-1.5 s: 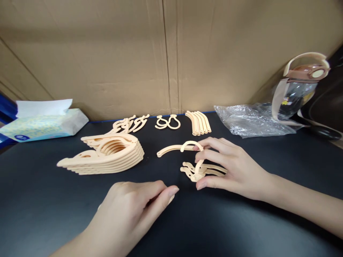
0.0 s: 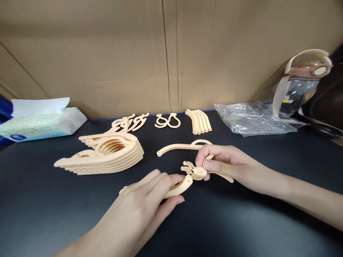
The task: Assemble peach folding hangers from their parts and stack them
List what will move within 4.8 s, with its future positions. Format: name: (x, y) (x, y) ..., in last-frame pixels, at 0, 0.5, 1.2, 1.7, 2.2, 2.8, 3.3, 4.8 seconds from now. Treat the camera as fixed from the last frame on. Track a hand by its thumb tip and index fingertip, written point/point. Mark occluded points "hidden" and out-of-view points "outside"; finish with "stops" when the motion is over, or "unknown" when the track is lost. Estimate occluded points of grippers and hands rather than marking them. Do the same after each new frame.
peach curved hanger arm: (169, 193) (173, 198) (178, 197) (182, 197) (182, 196) (183, 194) (183, 191) (182, 194)
left hand: (178, 193)/(184, 184) (181, 200)/(187, 190) (180, 199)/(188, 189) (181, 201)/(193, 191) (181, 201)/(192, 191) (184, 201)/(194, 183) (183, 196)/(190, 185) (178, 198)/(188, 190)
right hand: (199, 163)/(201, 172) (200, 174)/(197, 167) (200, 180)/(199, 182) (199, 181)/(194, 180) (197, 178)/(199, 182) (195, 174)/(198, 182) (193, 174)/(195, 181) (191, 177)/(192, 187)

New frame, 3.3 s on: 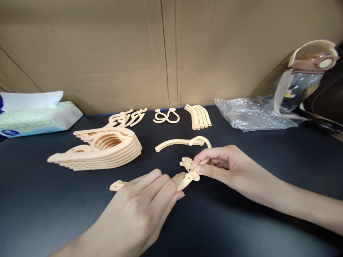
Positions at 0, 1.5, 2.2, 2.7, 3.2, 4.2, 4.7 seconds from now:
peach curved hanger arm: (181, 186) (180, 189) (159, 188) (150, 200) (145, 203) (146, 203) (143, 207)
peach hanger hook: (208, 146) (208, 148) (179, 143) (175, 141) (170, 142) (177, 143) (174, 144)
peach curved hanger arm: (180, 142) (180, 142) (180, 142) (189, 143) (195, 140) (202, 135) (204, 152)
left hand: (181, 191)/(189, 180) (176, 194)/(186, 185) (168, 181)/(179, 164) (179, 176)/(177, 160) (173, 174)/(178, 158) (173, 175)/(182, 158) (176, 174)/(183, 164)
right hand: (192, 169)/(193, 176) (190, 172)/(191, 182) (200, 149)/(192, 147) (201, 145)/(203, 144) (211, 135)/(205, 142) (207, 134)/(210, 142) (205, 156)/(203, 157)

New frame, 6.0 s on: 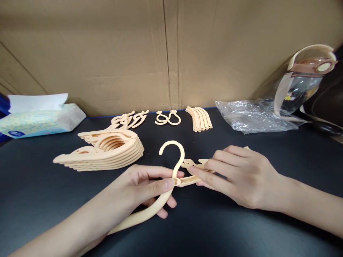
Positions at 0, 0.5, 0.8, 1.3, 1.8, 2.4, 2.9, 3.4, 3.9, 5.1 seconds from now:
peach curved hanger arm: (146, 214) (147, 215) (148, 213) (153, 212) (156, 212) (157, 211) (158, 212) (165, 201) (171, 190) (172, 190)
peach curved hanger arm: (197, 178) (194, 186) (194, 188) (197, 191) (198, 191) (198, 191) (199, 190) (199, 190) (201, 184) (189, 156)
left hand: (184, 178)/(188, 175) (185, 181)/(186, 181) (186, 183)/(186, 182) (184, 187)/(184, 200) (184, 189)/(186, 203) (183, 188)/(182, 207) (183, 191)/(184, 208) (186, 191)/(183, 209) (187, 194)/(180, 211) (184, 194)/(182, 209)
right hand: (201, 176)/(194, 169) (197, 185)/(193, 176) (195, 192)/(197, 182) (197, 196)/(196, 188) (197, 198)/(197, 189) (197, 194)/(200, 189) (197, 193)/(201, 187) (197, 193)/(198, 185) (197, 188)/(201, 178) (196, 188)/(182, 174)

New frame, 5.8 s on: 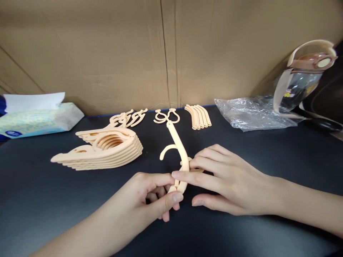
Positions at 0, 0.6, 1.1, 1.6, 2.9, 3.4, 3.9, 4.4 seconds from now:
peach curved hanger arm: (172, 190) (191, 204) (189, 183) (188, 178) (193, 148) (191, 151) (191, 154) (190, 155)
peach hanger hook: (175, 147) (183, 158) (183, 159) (180, 158) (189, 139) (186, 142) (187, 144) (186, 145)
peach curved hanger arm: (182, 151) (192, 150) (189, 152) (188, 150) (192, 132) (190, 136) (189, 140) (189, 140)
peach flat hanger clip extension: (200, 160) (200, 160) (200, 160) (200, 160) (204, 165) (202, 170) (200, 178) (198, 178)
peach flat hanger clip extension: (198, 170) (198, 170) (198, 170) (198, 170) (201, 172) (199, 176) (197, 187) (196, 187)
left hand: (184, 194)/(184, 207) (183, 211)/(196, 193) (174, 182)/(174, 170) (172, 179)/(167, 170) (191, 234)/(198, 179) (185, 214)/(198, 186) (184, 202)/(197, 191) (175, 194)/(188, 181)
right hand: (191, 203)/(176, 178) (196, 170)/(203, 169) (203, 162)/(203, 169) (197, 185)/(200, 172) (201, 157)/(203, 152) (201, 159)/(201, 152) (202, 160)/(202, 158) (204, 171)/(203, 164)

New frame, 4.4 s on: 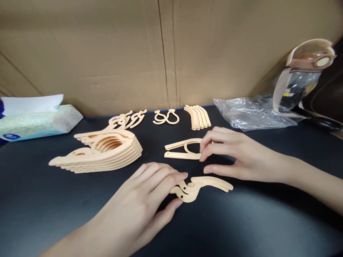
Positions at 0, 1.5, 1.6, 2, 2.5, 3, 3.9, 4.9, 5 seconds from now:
peach curved hanger arm: (190, 156) (192, 156) (192, 156) (192, 156) (192, 156) (192, 156) (191, 162) (194, 169) (194, 171)
peach hanger hook: (186, 146) (186, 146) (186, 146) (186, 146) (186, 146) (186, 146) (188, 150) (191, 135) (191, 137)
peach curved hanger arm: (189, 141) (190, 141) (190, 141) (190, 141) (190, 141) (190, 141) (191, 143) (196, 132) (197, 133)
peach flat hanger clip extension: (198, 180) (198, 187) (196, 185) (192, 176) (182, 178) (158, 187) (151, 188) (156, 183) (157, 184)
peach flat hanger clip extension: (196, 189) (200, 196) stops
left hand: (175, 196)/(188, 183) (172, 182)/(178, 168) (171, 181)/(171, 176) (180, 199)/(192, 173) (177, 197)/(187, 169) (165, 183)/(162, 183) (162, 178)/(161, 175) (168, 180)/(155, 194) (174, 185)/(156, 195)
right hand: (204, 172)/(203, 165) (203, 209)/(207, 208) (198, 211)/(201, 205) (191, 199)/(197, 192) (195, 205)/(185, 193) (199, 165)/(192, 165) (197, 163)/(200, 164) (204, 169)/(211, 171) (202, 172)/(210, 172)

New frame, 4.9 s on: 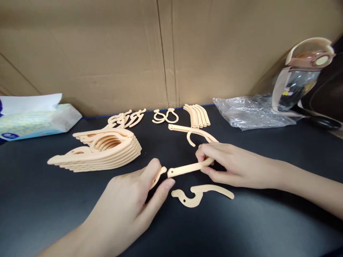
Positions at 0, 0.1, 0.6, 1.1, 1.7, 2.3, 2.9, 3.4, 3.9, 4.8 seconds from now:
peach curved hanger arm: (193, 168) (193, 170) (193, 175) (192, 177) (193, 179) (192, 184) (191, 187) (190, 178) (187, 175) (186, 174)
peach hanger hook: (190, 134) (189, 136) (188, 136) (200, 122) (205, 120) (206, 109) (183, 156) (182, 155) stops
peach curved hanger arm: (195, 131) (195, 132) (195, 133) (206, 118) (211, 118) (213, 107) (185, 145) (183, 146) stops
peach flat hanger clip extension: (154, 181) (156, 183) (158, 189) (160, 192) (162, 193) (164, 201) (165, 202) (160, 193) (158, 188) (162, 181)
left hand: (167, 179)/(154, 192) (173, 184)/(155, 193) (175, 187)/(159, 194) (177, 190)/(158, 199) (179, 194)/(162, 200) (176, 198)/(168, 206) (177, 199)/(167, 209) (172, 193)/(161, 197) (170, 185)/(159, 192) (170, 185)/(158, 193)
right hand: (203, 167)/(209, 170) (201, 170)/(208, 171) (198, 176)/(207, 175) (199, 176)/(206, 177) (201, 177)/(202, 178) (203, 178)/(195, 180) (206, 177)/(197, 180) (200, 178)/(192, 174) (197, 175)/(191, 172) (195, 178)/(192, 174)

